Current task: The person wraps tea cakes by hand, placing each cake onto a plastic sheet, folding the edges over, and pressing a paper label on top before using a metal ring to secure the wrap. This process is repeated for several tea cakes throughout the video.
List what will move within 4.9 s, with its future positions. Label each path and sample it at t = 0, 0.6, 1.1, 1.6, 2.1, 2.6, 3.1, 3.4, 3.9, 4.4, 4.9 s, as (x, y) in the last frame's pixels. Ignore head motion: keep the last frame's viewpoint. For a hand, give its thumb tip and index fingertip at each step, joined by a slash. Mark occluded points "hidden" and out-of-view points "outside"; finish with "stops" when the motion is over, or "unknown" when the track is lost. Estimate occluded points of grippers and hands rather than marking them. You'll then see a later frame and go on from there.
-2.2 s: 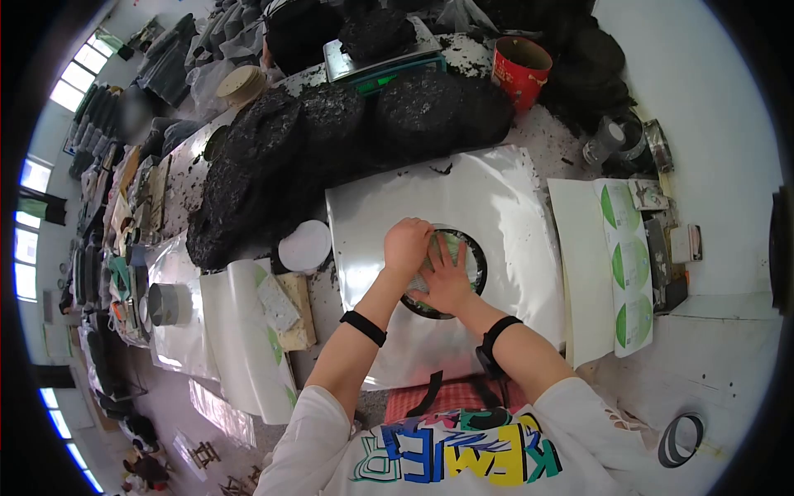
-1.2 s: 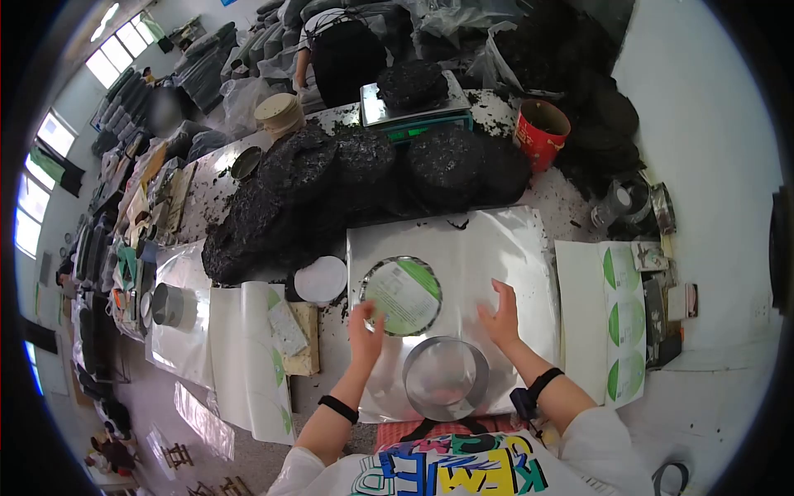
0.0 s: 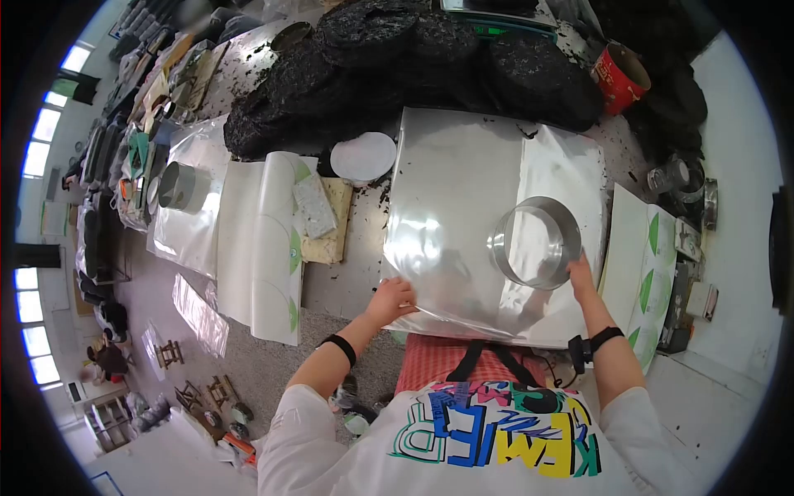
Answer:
metal ring mold: (536, 243) (536, 244) (538, 243) (531, 261) (512, 213) (512, 213) (512, 213) (512, 213) hidden hidden hidden
clear plastic sheet: (462, 223) (458, 231) (459, 229) (461, 231) (491, 236) (478, 224) (489, 223) stops
white paper disc: (363, 156) (363, 156) (363, 156) (363, 156) (363, 156) (363, 156) (365, 150) (371, 136) hidden hidden hidden
dark round tea cake: (530, 68) (530, 68) (530, 68) (530, 68) (530, 68) (530, 68) (527, 61) (541, 51) (549, 205) (526, 205) (510, 219)
left hand: (418, 311)/(413, 304) (406, 321)/(413, 313) (416, 320)/(412, 315) (419, 308)/(414, 308) (440, 294)/(438, 286) (408, 168)/(403, 157) (383, 171)/(383, 166) (399, 151)/(399, 143) (506, 178)/(496, 175) (507, 247)/(521, 185) (498, 249)/(508, 198)
right hand: (572, 265)/(572, 243) (570, 263)/(571, 246) (571, 264)/(571, 243) (565, 278)/(569, 246) (509, 277)/(513, 265) (532, 295)/(520, 284) (551, 78)/(564, 88) (574, 70)/(578, 72) (580, 231)/(601, 208) (535, 249)/(539, 184) (514, 233)/(518, 194)

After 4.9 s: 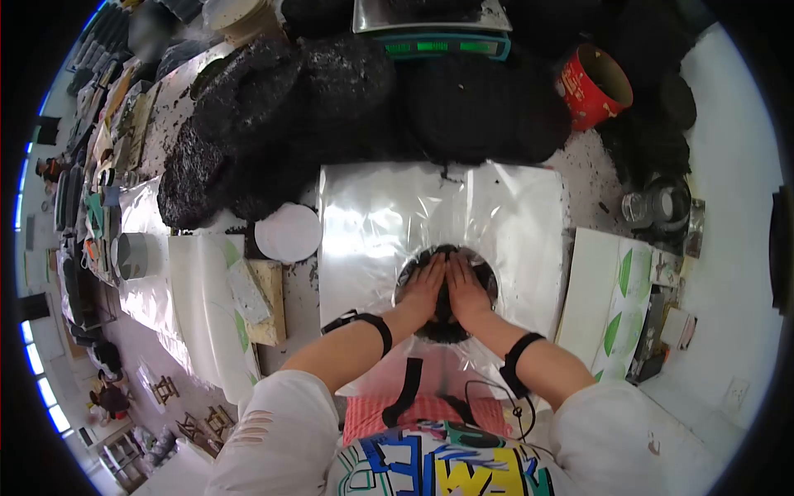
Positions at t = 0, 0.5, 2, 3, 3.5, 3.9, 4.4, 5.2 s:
stack of dark tea cake discs: (459, 105) (459, 105) (671, 113) (675, 357) (590, 327) (496, 281) (566, 304) (451, 302)
right hand: (455, 298)/(455, 263) (508, 157)/(502, 166) (695, 145)/(689, 142) (664, 385)/(677, 387) (630, 354)/(637, 318) (551, 300)/(537, 277) (591, 344)/(594, 322) (435, 323)/(438, 275)

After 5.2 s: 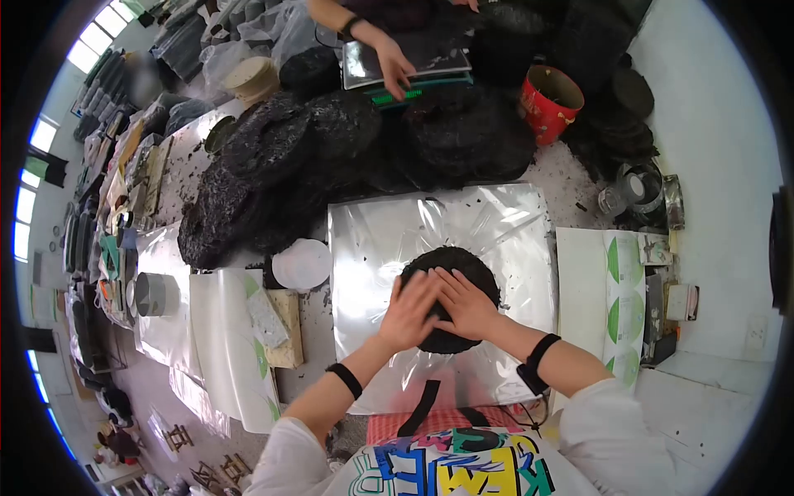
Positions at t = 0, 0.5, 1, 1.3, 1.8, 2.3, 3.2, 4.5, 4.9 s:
clear plastic sheet: (440, 298) (440, 298) (440, 310) (450, 311) (443, 298) (443, 291) (442, 299) hidden (434, 301)
right hand: (437, 319)/(434, 275) (440, 304)/(435, 271) (437, 318)/(434, 277) (435, 435)/(432, 422) (449, 311)/(449, 304) (429, 299)/(454, 255) (593, 308)/(596, 316) (609, 267)/(616, 262) (610, 267)/(617, 261)

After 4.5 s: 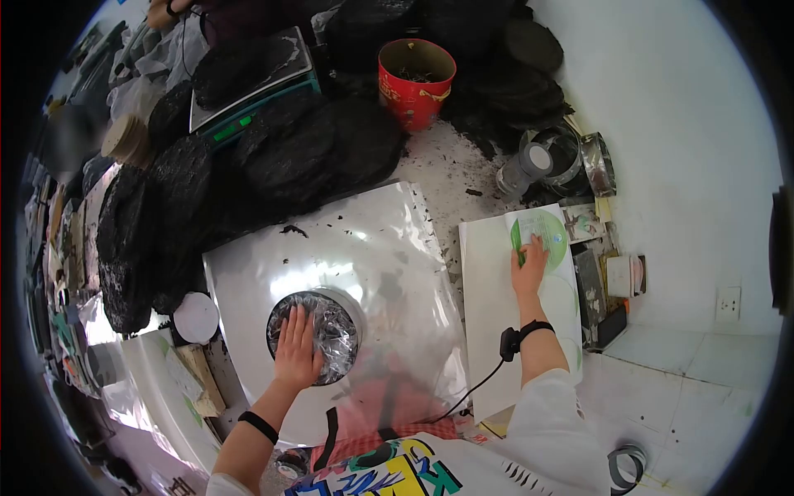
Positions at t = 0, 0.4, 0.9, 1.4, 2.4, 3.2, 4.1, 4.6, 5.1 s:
metal ring mold: (316, 336) (316, 336) (316, 336) (316, 336) (301, 376) (310, 439) (344, 402) (393, 352) (366, 351)
clear plastic sheet: hidden (317, 337) (318, 336) (322, 333) (318, 357) (277, 350) hidden hidden hidden
stack of dark tea cake discs: hidden (313, 340) (308, 344) (305, 346) (309, 366) (268, 362) hidden hidden hidden
round green and white label: (540, 241) (541, 244) (384, 321) (288, 360) (303, 371) hidden hidden hidden hidden
clear plastic sheet: hidden hidden hidden hidden hidden (286, 370) (271, 361) (293, 354) (294, 344)
right hand: (518, 257)/(526, 252) (521, 257)/(528, 249) (390, 377)/(394, 354) (294, 362)/(295, 320) (298, 387)/(284, 346) (312, 372)/(304, 345) (378, 373)/(363, 350) (441, 346)/(444, 339) (416, 348)/(437, 322)

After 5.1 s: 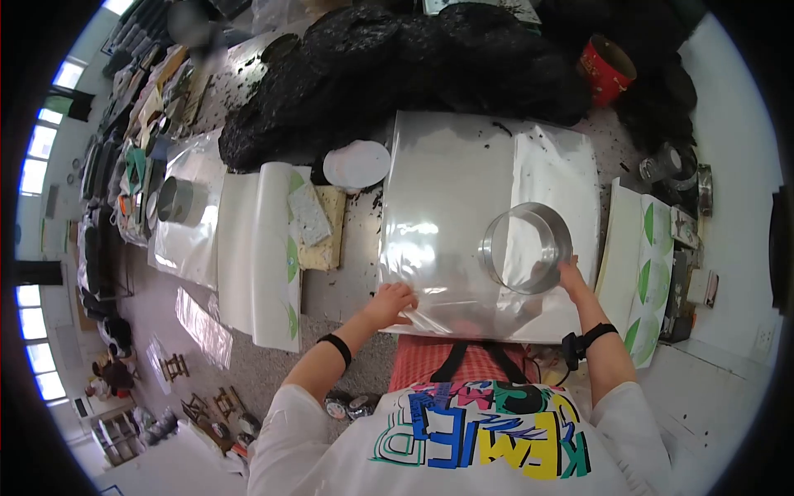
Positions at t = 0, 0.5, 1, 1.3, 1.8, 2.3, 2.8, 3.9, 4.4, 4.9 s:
metal ring mold: (526, 248) (532, 259) (476, 333) (509, 231) (501, 211) stops
clear plastic sheet: (453, 223) (460, 223) (469, 214) (488, 228) (465, 228) (475, 223) stops
white paper disc: (356, 164) (356, 164) (356, 164) (356, 164) (356, 164) (354, 159) (349, 162) (509, 208) hidden hidden
dark round tea cake: hidden (482, 30) (482, 30) (482, 30) (482, 30) (482, 30) (490, 35) (522, 29) (511, 212) (506, 208)
left hand: (413, 322)/(416, 308) (417, 322)/(413, 321) (481, 202)/(470, 203) (468, 277)/(455, 272) (445, 289)/(452, 277) (375, 178)/(378, 166) (353, 159)/(351, 159) (504, 242)/(507, 232) (479, 200)/(460, 177) (499, 243)/(508, 182)
right hand: (562, 263)/(578, 252) (562, 279)/(566, 257) (528, 312)/(515, 270) (541, 256)/(543, 240) (516, 352)/(511, 324) (541, 49)/(546, 57) (520, 53)/(531, 55) (575, 77)/(567, 69) (550, 238)/(560, 211) (527, 243)/(521, 181)

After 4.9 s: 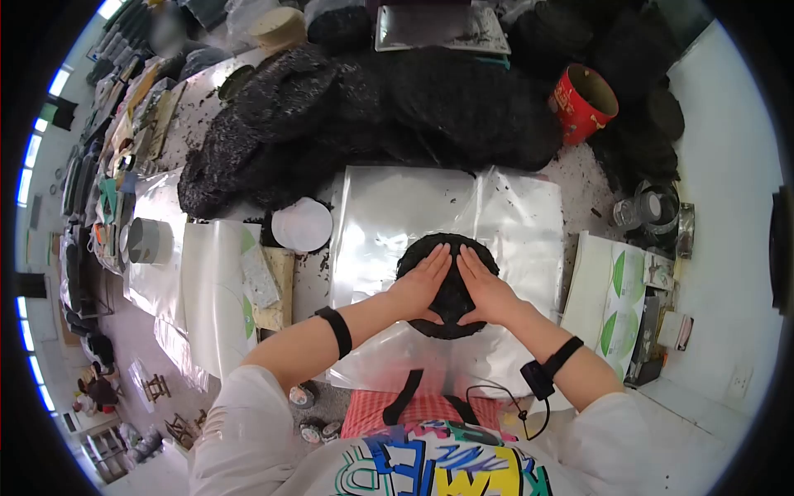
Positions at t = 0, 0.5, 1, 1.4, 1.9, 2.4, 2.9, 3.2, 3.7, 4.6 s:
clear plastic sheet: (434, 283) (434, 283) (448, 302) (462, 313) (447, 290) (438, 298) stops
dark round tea cake: (448, 285) (447, 282) (447, 286) (448, 292) (445, 291) (441, 290) (429, 335) hidden hidden hidden
stack of dark tea cake discs: (459, 99) (459, 99) (459, 99) (459, 99) (459, 99) (471, 101) (497, 225) (483, 270) (529, 286) (443, 294)
left hand: (439, 322)/(451, 258) (438, 311)/(446, 260) (436, 312)/(445, 264) (444, 314)/(445, 266) (434, 255)/(431, 240) (431, 250)/(430, 241) (431, 222)/(424, 184) (411, 295)/(398, 268) (461, 316)/(463, 278) (446, 327)/(458, 278)
right hand: (468, 322)/(465, 258) (465, 308)/(454, 258) (412, 358)/(423, 335) (423, 375)/(425, 370) (488, 246)/(493, 240) (457, 132)/(454, 130) (541, 279)/(545, 247) (528, 299)/(517, 281) (553, 325)/(554, 302) (429, 315)/(437, 269)

